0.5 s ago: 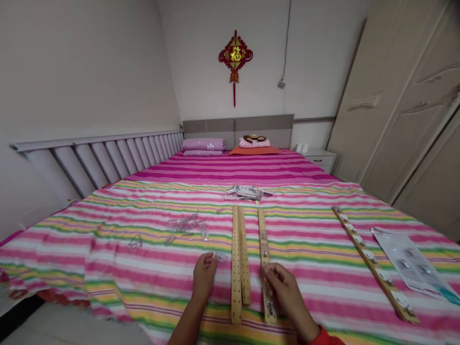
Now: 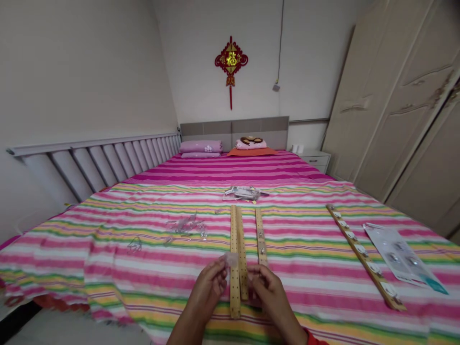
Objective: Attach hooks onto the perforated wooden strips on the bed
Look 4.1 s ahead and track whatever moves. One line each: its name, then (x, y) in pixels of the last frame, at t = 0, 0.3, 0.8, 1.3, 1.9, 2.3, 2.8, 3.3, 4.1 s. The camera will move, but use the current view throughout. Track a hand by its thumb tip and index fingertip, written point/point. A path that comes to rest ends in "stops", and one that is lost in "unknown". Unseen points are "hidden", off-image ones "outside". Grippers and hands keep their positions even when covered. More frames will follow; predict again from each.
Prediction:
clear adhesive hook: (231, 260) (244, 267) (250, 272) (259, 266) (258, 264) (261, 242) (261, 221) stops
left hand: (226, 262)/(224, 258) (238, 268)/(237, 264) (242, 269)/(238, 263) (248, 264)/(242, 258) (257, 261)/(252, 263) (261, 240)/(257, 242) (258, 220)/(257, 220) stops
right hand: (247, 272)/(247, 272) (247, 281)/(247, 260) (259, 284)/(252, 273) (266, 271)/(263, 276) (268, 269)/(263, 265) (269, 243)/(269, 250) (264, 219)/(269, 227) stops

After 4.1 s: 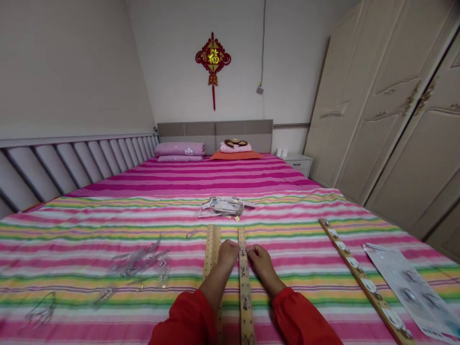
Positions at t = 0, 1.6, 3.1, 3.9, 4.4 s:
clear adhesive hook: (190, 235) (190, 235) (192, 233) (242, 304) (250, 307)
left hand: (239, 248)/(238, 249) (170, 277)/(156, 272) (186, 240)/(191, 235) outside/(238, 304) (238, 334)/(242, 311)
right hand: (247, 247)/(252, 256) (244, 311)/(254, 297) (258, 316)/(253, 309) (245, 329)/(242, 324) (254, 316)/(255, 323)

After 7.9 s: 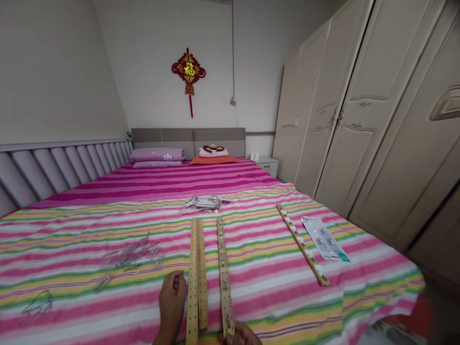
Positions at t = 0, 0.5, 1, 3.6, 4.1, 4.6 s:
perforated wooden strip: (202, 267) (202, 267) (202, 267) hidden hidden (215, 271)
clear adhesive hook: hidden hidden hidden (155, 261) (158, 267) (171, 287)
left hand: (182, 276)/(183, 273) (184, 276)/(184, 273) (184, 276)/(184, 274) (169, 269)/(168, 268) (162, 263)/(159, 266) (179, 283)/(175, 281)

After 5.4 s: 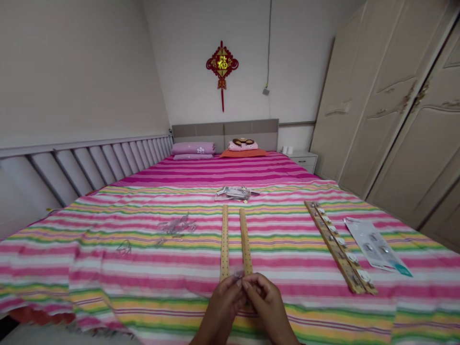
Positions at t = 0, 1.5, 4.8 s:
clear adhesive hook: (239, 278) (250, 281) (248, 287)
left hand: (244, 279)/(247, 275) (247, 283)/(247, 276) (188, 262)/(186, 262)
right hand: (243, 283)/(242, 286) (254, 279)/(256, 289) (246, 289)/(246, 291)

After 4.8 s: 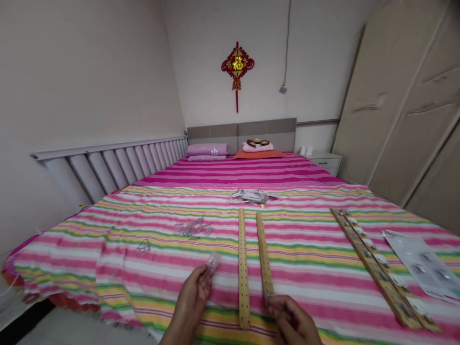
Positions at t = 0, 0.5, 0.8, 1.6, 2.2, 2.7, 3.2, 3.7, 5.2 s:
clear adhesive hook: (212, 264) (264, 293) (267, 301) (272, 288) (270, 266) (267, 269) stops
left hand: (206, 267)/(204, 267) (255, 295)/(255, 290) (256, 299)/(255, 298) (266, 280)/(261, 279) (267, 262)/(262, 264) (263, 268)/(263, 269) (264, 271)/(269, 270) (265, 273)/(272, 272) (190, 239)/(191, 240)
right hand: (271, 306)/(269, 307) (285, 292)/(276, 287) (283, 307)/(274, 295) (281, 290)/(278, 292) (273, 269)/(275, 274) (272, 269)/(276, 278) (272, 268)/(276, 275) (272, 267)/(276, 275) (274, 268)/(273, 267)

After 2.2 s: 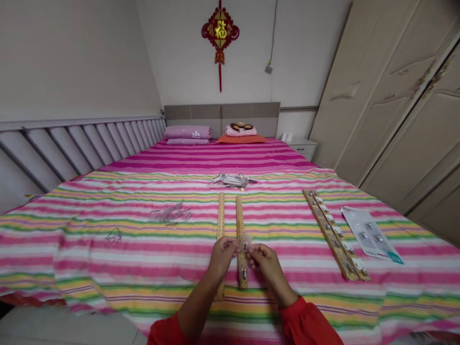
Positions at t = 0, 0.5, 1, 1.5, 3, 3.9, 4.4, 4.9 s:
clear adhesive hook: hidden hidden hidden hidden (166, 224) (230, 246) (236, 270) (239, 256)
left hand: (241, 241)/(237, 243) (238, 247)/(239, 247) (239, 249)/(244, 248) (240, 251)/(246, 249) (166, 226)/(167, 227) (226, 247)/(224, 251) (225, 267)/(225, 270) (235, 254)/(239, 250)
right hand: (247, 247)/(249, 251) (247, 247)/(250, 254) (247, 246)/(250, 252) (247, 245)/(250, 251) (249, 246)/(248, 245) (236, 262)/(242, 236) (243, 262)/(236, 254) (244, 263)/(244, 271)

